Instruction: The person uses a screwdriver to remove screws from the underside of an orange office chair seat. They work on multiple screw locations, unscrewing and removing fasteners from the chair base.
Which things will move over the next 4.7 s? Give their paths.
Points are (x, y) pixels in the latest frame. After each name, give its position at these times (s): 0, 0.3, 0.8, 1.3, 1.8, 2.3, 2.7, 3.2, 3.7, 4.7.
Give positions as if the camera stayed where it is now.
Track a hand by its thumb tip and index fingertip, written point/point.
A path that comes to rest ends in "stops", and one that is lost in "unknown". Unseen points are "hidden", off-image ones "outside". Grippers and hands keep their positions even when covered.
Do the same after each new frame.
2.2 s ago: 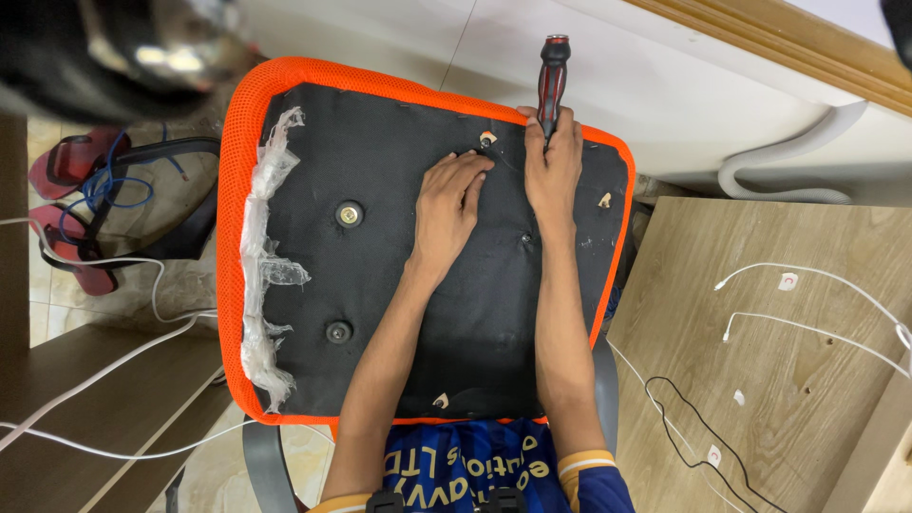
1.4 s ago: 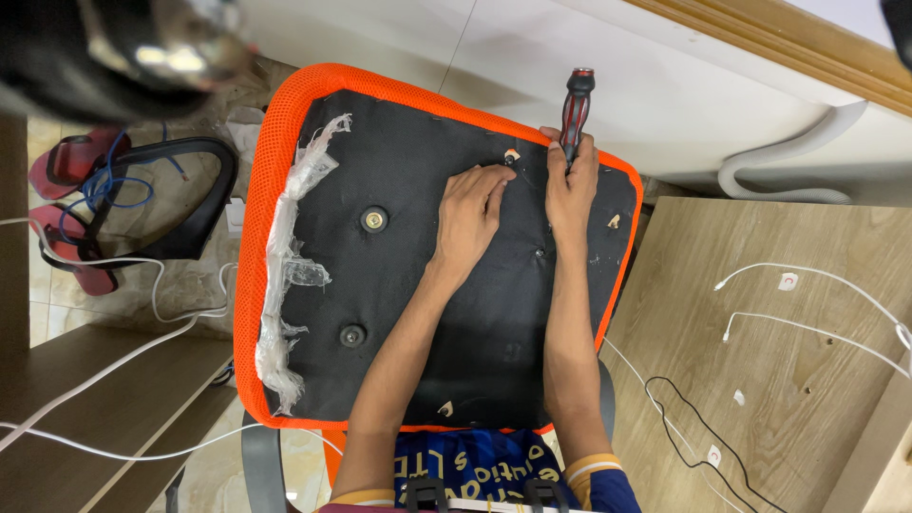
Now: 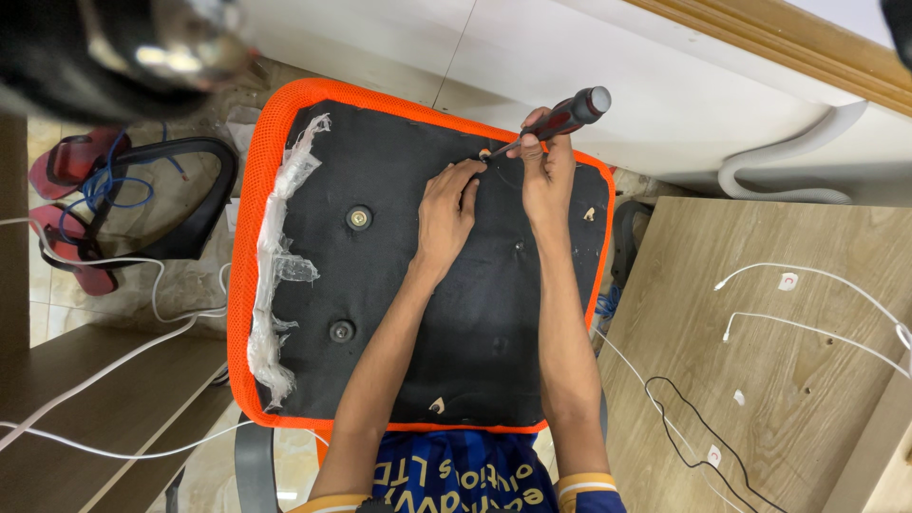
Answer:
red and black screwdriver: (556, 123) (546, 125) (542, 121) (511, 119) (526, 128) (534, 108) (528, 106) (503, 101) (498, 106) (512, 93)
right hand: (527, 128)/(523, 121) (504, 131)/(529, 121) (529, 125)/(512, 103) (486, 133)/(490, 118) (502, 121)/(500, 116) (505, 107)/(510, 111) (528, 117)/(520, 95) (498, 122)/(508, 97) (504, 125)/(489, 111) (481, 135)/(480, 133)

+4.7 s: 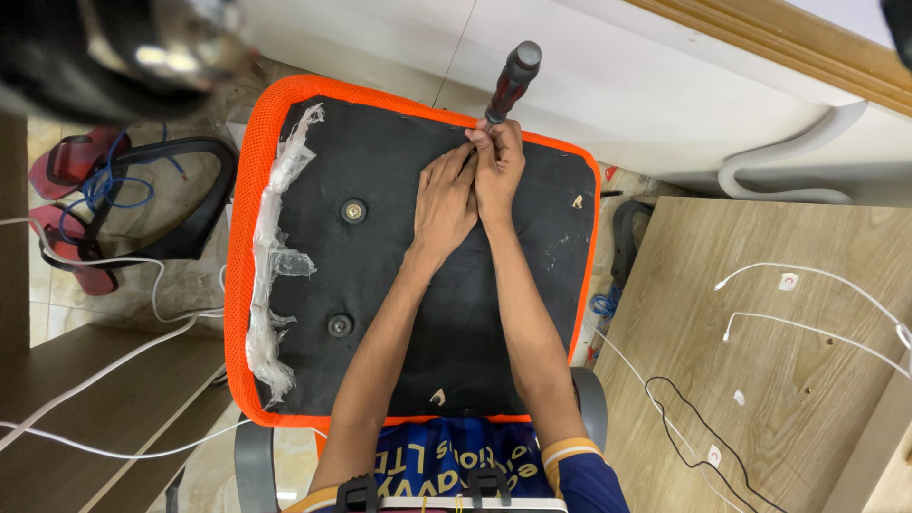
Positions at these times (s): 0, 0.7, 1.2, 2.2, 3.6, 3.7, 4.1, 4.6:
red and black screwdriver: (509, 90) (514, 116) (515, 94) (518, 116) (526, 111) (530, 95) (492, 118) (426, 152)
left hand: (471, 184)/(474, 153) (447, 171)/(457, 152) (467, 171)/(469, 141) stops

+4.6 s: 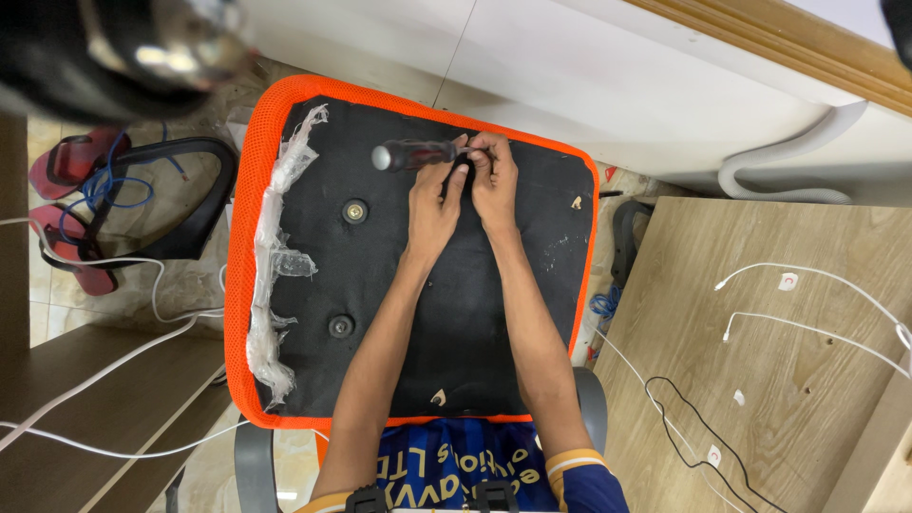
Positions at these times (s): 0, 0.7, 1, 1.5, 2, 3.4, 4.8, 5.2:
red and black screwdriver: (425, 154) (398, 106) (462, 105) (488, 120) (487, 120) (482, 119) (481, 117) (473, 115)
left hand: (463, 173)/(462, 148) (433, 160)/(440, 158) (452, 164)/(457, 157) (473, 173)/(469, 167) (471, 173)/(467, 169) (467, 173)/(464, 166) (464, 173)/(463, 167) (458, 172)/(457, 165)
right hand: (476, 150)/(473, 145) (477, 148)/(492, 134) (480, 154)/(484, 146) (490, 154)/(493, 147) (489, 157)/(492, 149) (489, 164)/(477, 148) (481, 156)/(485, 146) (485, 165)/(470, 145)

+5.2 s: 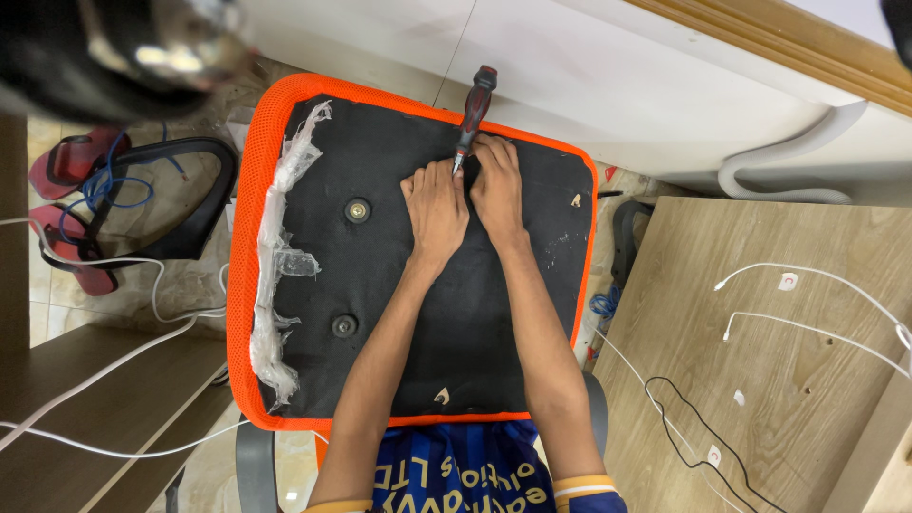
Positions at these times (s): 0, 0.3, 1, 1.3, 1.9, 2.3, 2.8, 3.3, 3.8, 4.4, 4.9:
orange chair seat with black underside: (410, 256) (410, 257) (410, 257) (410, 257) (410, 257) (410, 257) (410, 257) (403, 264) (391, 273) (392, 268) (372, 269)
red and black screwdriver: (473, 115) (475, 115) (473, 113) (471, 115) (471, 115) (472, 115) (468, 116) (462, 120) (540, 134) (539, 120) (513, 106)
left hand: (459, 173)/(458, 166) (459, 172)/(458, 165) (458, 171)/(458, 167) (458, 172)/(457, 166) (457, 172)/(456, 167) (457, 172)/(456, 167) (454, 172)/(452, 168) (450, 174)/(449, 172) (511, 189)/(511, 186) (506, 177)/(509, 171) (487, 165)/(491, 158)
right hand: (486, 165)/(471, 145) (477, 152)/(479, 146) (470, 156)/(492, 130) (483, 160)/(477, 142) (481, 159)/(474, 145) (472, 157)/(485, 141) (496, 149)/(494, 143) (595, 154)/(584, 156) (583, 145)/(573, 148) (572, 177)/(578, 170) (535, 169)/(541, 166)

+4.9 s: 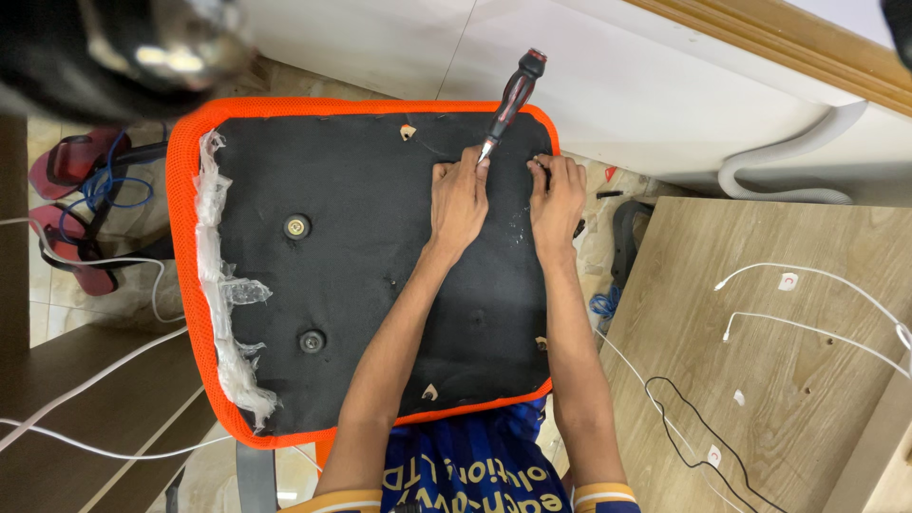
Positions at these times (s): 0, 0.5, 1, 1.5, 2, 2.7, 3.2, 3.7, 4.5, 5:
orange chair seat with black underside: (370, 268) (348, 268) stops
red and black screwdriver: (512, 101) (495, 99) (486, 97) stops
left hand: (486, 161)/(489, 154) (465, 157)/(471, 148) stops
right hand: (534, 165)/(540, 162) (507, 153)/(522, 155) (505, 151)/(515, 151) (503, 152)/(516, 155) (498, 155)/(516, 161) (508, 157)/(510, 151) (517, 152)/(517, 144) (512, 156)/(515, 145) (499, 155)/(512, 153) (498, 154)/(514, 153)

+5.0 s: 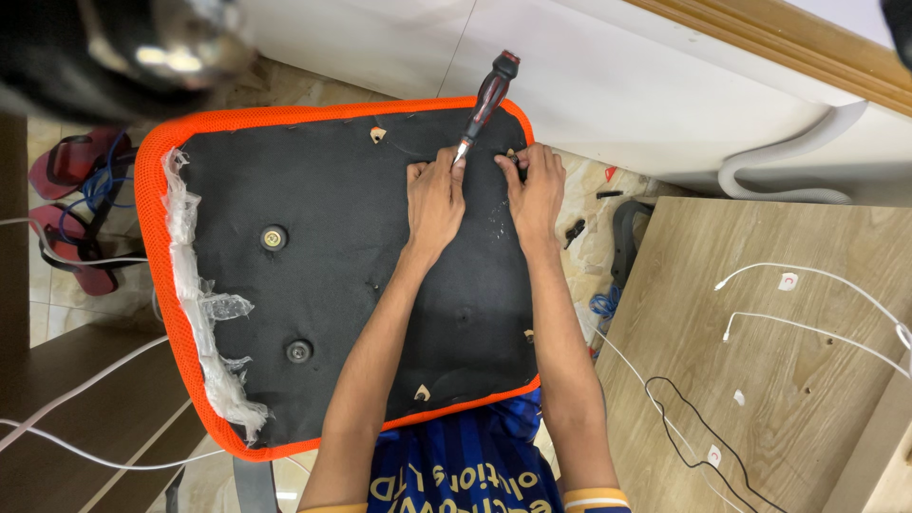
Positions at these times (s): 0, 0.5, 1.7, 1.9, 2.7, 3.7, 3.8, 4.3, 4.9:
right hand: (498, 158)/(515, 157) (499, 167)/(515, 149) (501, 160)/(517, 156) (501, 164)/(512, 148) (503, 163)/(517, 155) (517, 160)/(517, 153) (516, 166)/(520, 145) (503, 166)/(520, 157) (510, 164)/(518, 157)

